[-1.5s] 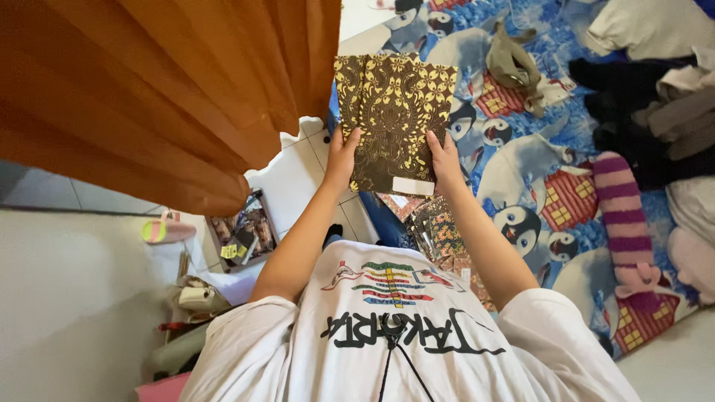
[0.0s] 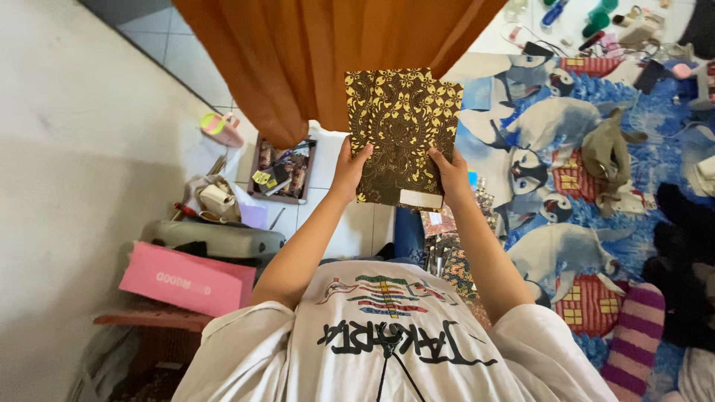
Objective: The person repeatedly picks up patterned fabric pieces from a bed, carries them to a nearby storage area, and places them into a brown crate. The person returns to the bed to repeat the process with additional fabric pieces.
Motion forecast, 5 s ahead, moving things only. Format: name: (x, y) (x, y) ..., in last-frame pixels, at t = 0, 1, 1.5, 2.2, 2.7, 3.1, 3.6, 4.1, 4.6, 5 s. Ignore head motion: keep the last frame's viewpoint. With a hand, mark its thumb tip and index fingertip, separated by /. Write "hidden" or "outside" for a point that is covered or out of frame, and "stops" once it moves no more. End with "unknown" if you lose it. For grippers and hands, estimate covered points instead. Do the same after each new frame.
stack of brown and gold batik notebooks: (401, 140) (310, 180) (271, 204) (231, 221) (227, 221) (225, 217) (233, 218) (198, 263) (188, 293) (175, 320)
left hand: (371, 146)/(366, 133) (279, 197)/(273, 179) (241, 226)/(235, 211) (203, 248)/(198, 233) (200, 253)/(192, 241) (201, 250)/(194, 239) (204, 249)/(198, 234) (188, 310)/(185, 299) (185, 340)/(179, 330) (171, 367)/(166, 357)
right hand: (432, 150)/(434, 145) (343, 183)/(346, 171) (302, 204)/(306, 192) (263, 213)/(267, 202) (258, 209)/(261, 199) (250, 203)/(251, 191) (256, 212)/(259, 194) (212, 245)/(208, 231) (201, 269)/(195, 257) (187, 292)/(180, 277)

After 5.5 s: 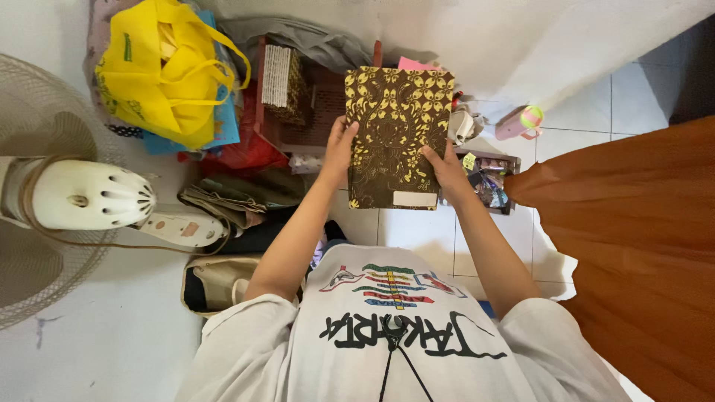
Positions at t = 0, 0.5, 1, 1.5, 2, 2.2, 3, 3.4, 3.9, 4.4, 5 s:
stack of brown and gold batik notebooks: (398, 137) (353, 135) (328, 127) (310, 125) (308, 113) (306, 103) (315, 76) (313, 73) (306, 69) (303, 67) (300, 69)
left hand: (356, 121)/(358, 119) (300, 99)/(296, 95) (286, 96)/(290, 93) (269, 93)/(274, 93) (272, 92)/(276, 89) (266, 83)/(272, 79) (289, 83)/(287, 74) (296, 93)/(296, 79) (297, 94)/(295, 83) stops
right hand: (425, 147)/(433, 132) (382, 142)/(386, 127) (355, 134)/(366, 115) (340, 123)/(347, 107) (344, 91)/(340, 78) (340, 78)/(336, 67) (341, 51)/(339, 36) (328, 52)/(327, 50) (315, 54)/(309, 48) (307, 45)/(314, 50) (293, 73)/(303, 53)

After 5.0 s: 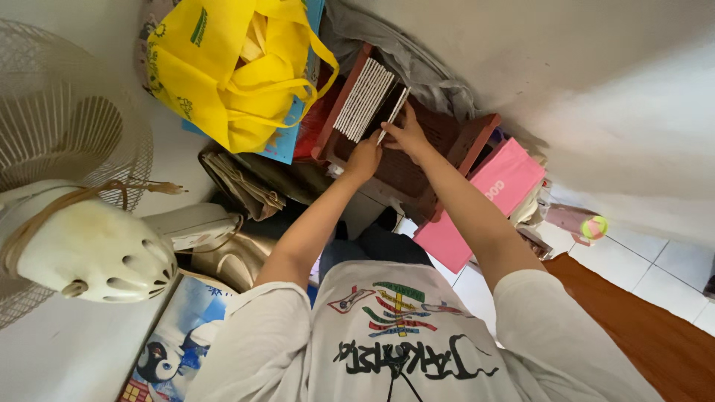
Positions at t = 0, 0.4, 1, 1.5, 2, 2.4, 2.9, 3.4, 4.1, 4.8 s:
stack of brown and gold batik notebooks: (392, 116) (390, 113) (385, 112) (380, 117) stops
left hand: (379, 147)/(378, 130) (379, 144)/(377, 127) (376, 144)/(372, 129) (367, 151)/(361, 159) (365, 146)/(362, 161) (366, 146)/(363, 157) (364, 148)/(358, 156) (368, 145)/(360, 153) (367, 143)/(348, 148) (369, 143)/(359, 152)
right hand: (383, 124)/(405, 98) (380, 124)/(399, 95) (376, 115)/(396, 98) (378, 114)/(394, 107) (374, 104)/(401, 81) (394, 85)/(398, 74) (392, 85)/(393, 80) (387, 91)/(399, 77) (375, 99)/(390, 95) (377, 98)/(397, 81)

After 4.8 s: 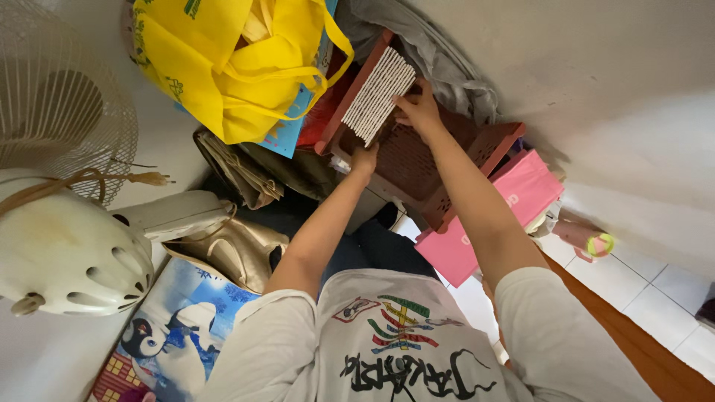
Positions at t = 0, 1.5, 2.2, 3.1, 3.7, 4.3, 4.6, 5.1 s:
left hand: (378, 142)/(366, 149) (385, 146)/(373, 149) (366, 155)/(371, 154) (385, 190)/(392, 184) (427, 231)/(432, 225) (479, 306)/(486, 301) (499, 351)/(505, 344) outside
right hand: (394, 96)/(417, 78) (397, 100)/(414, 91) (418, 147)/(429, 129) (422, 231)/(441, 211) (452, 283)/(482, 266) (487, 351)/(523, 347) (503, 392)/(543, 396) outside

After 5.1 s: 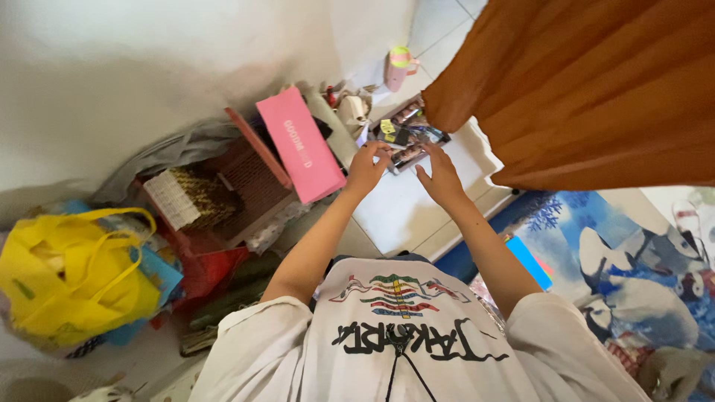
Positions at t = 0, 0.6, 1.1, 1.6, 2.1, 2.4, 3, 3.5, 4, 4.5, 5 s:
left hand: (390, 155)/(387, 148) (456, 155)/(453, 151) (502, 161)/(500, 155) (527, 156)/(527, 150) (542, 147)/(544, 142) (549, 152)/(554, 149) (562, 180)/(564, 178) (580, 213)/(583, 211) (612, 255)/(618, 254) (634, 300)/(642, 302) (644, 340)/(653, 344)
right hand: (417, 167)/(424, 146) (485, 179)/(496, 161) (523, 193)/(539, 176) (543, 192)/(563, 179) (549, 186)/(572, 176) (554, 194)/(579, 186) (556, 224)/(583, 225) (566, 257)/(593, 263) (598, 297)/(622, 307) (621, 344)/(652, 358) (617, 381)/(648, 401)

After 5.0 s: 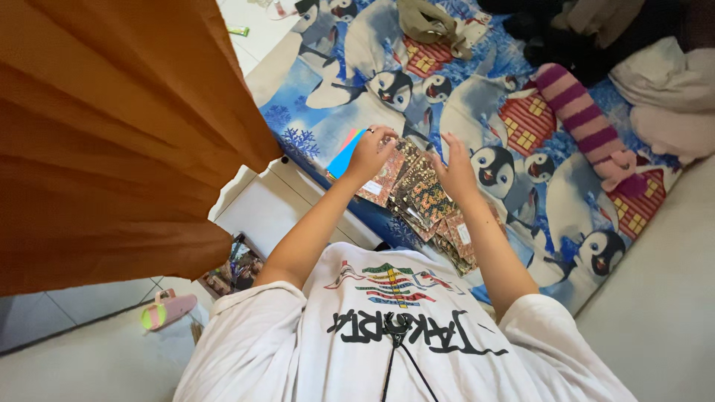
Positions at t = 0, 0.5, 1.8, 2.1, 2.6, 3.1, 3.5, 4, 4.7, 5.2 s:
left hand: (393, 144)/(394, 137) (412, 143)/(413, 136) (390, 134)/(394, 124) (397, 140)/(402, 131) (411, 150)/(418, 140) (423, 155)/(431, 145) (425, 159)/(434, 141) (415, 171)/(422, 156) (416, 178)/(420, 166) (414, 175)/(415, 164)
right hand: (435, 157)/(445, 134) (452, 163)/(464, 143) (438, 171)/(464, 153) (438, 175)/(464, 159) (440, 185)/(467, 170) (452, 190)/(478, 173) (456, 197)/(480, 182) (465, 190)/(484, 174) (466, 192)/(480, 178) (454, 185)/(466, 171)

